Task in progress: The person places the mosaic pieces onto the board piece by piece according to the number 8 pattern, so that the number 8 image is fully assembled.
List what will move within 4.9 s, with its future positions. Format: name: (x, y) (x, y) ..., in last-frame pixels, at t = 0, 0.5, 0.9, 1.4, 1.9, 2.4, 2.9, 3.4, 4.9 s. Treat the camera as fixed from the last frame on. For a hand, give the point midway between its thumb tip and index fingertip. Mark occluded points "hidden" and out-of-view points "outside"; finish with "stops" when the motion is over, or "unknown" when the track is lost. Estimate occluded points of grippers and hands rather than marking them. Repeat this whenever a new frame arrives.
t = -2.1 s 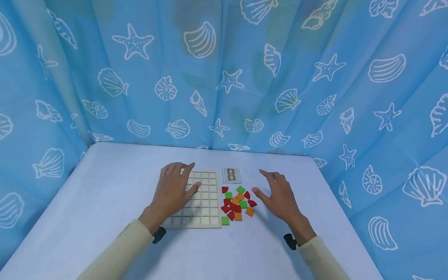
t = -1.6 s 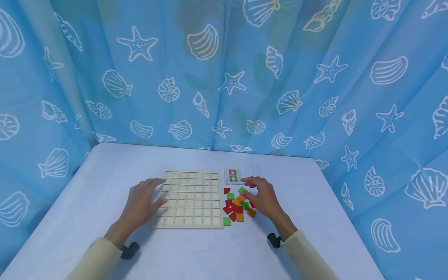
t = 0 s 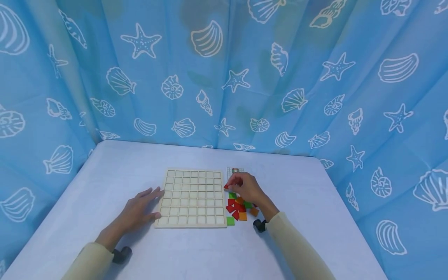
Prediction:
red quarter-circle tile: (227, 187) (218, 183) (209, 181) (196, 180) (188, 179) stops
right hand: (231, 184) (224, 180) (215, 178) (203, 176) (195, 175) (192, 177) (198, 175) (225, 172) (248, 190)

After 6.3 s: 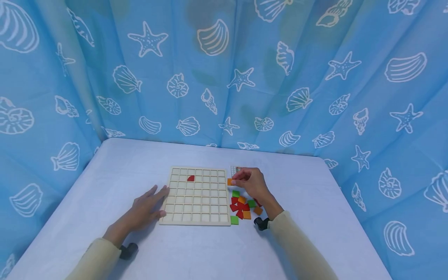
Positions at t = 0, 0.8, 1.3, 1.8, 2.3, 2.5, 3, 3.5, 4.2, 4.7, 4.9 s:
orange square tile: (230, 182) (207, 176) (199, 177) stops
red quarter-circle tile: (256, 196) (256, 196) (256, 196) (256, 196) (256, 196) (256, 196) (256, 196) (256, 196) (255, 197) (238, 185) (232, 183)
right hand: (235, 178) (214, 172) (205, 174) (204, 175) (211, 172) (220, 171) (241, 177) (258, 187) (257, 192) (241, 181) (235, 179)

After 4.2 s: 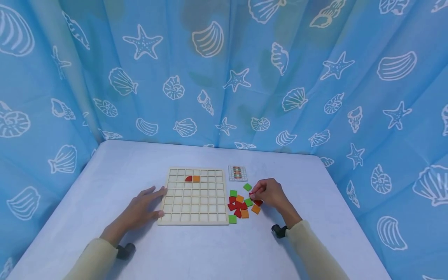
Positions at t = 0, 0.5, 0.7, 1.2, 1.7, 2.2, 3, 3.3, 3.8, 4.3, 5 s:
red quarter-circle tile: (253, 196) (235, 185) (229, 182) (215, 178) (207, 178) (203, 178) stops
green square tile: (233, 193) (233, 193) (233, 193) (233, 193) (233, 193) (233, 193) (233, 193) (233, 193) (233, 193) (229, 192) (215, 184)
right hand: (254, 191) (238, 181) (232, 178) (219, 175) (211, 175) (208, 177) (224, 175) (232, 181) (235, 189) (232, 188) (219, 179)

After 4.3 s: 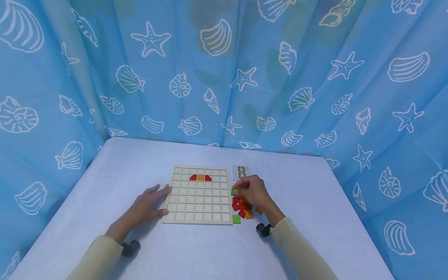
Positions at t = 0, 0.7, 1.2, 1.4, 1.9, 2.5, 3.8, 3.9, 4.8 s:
green square tile: (234, 191) (219, 184) (206, 183) (202, 183) (194, 184) stops
right hand: (237, 188) (223, 179) (210, 178) (207, 178) (199, 180) (198, 182) (247, 180) (250, 180) (254, 184)

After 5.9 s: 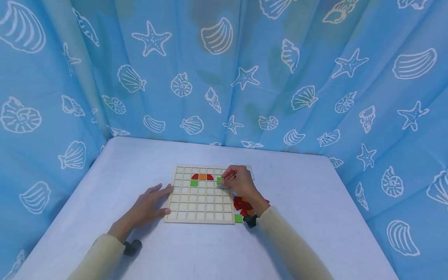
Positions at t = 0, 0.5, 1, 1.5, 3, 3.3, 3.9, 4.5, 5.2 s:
green square tile: (220, 180) (210, 183) stops
red quarter-circle tile: (237, 200) (237, 200) (237, 200) (237, 200) (237, 197) (231, 192) (218, 189) (200, 189) (193, 190)
right hand: (225, 178) (216, 180) (215, 183) (221, 181) (239, 193) (236, 188) (223, 186) (207, 186) (200, 187)

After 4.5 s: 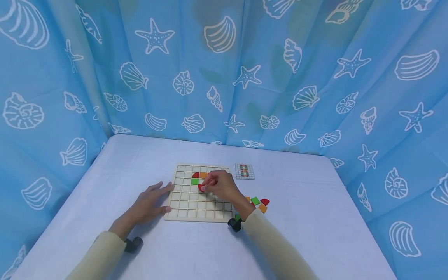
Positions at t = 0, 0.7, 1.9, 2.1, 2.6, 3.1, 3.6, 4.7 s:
orange square tile: (247, 199) (247, 199) (247, 199) (247, 199) (246, 200) (244, 199) (232, 191) (203, 189)
right hand: (208, 185) (201, 186) (232, 186) (239, 188) (249, 197) (247, 195) (236, 187) (209, 185)

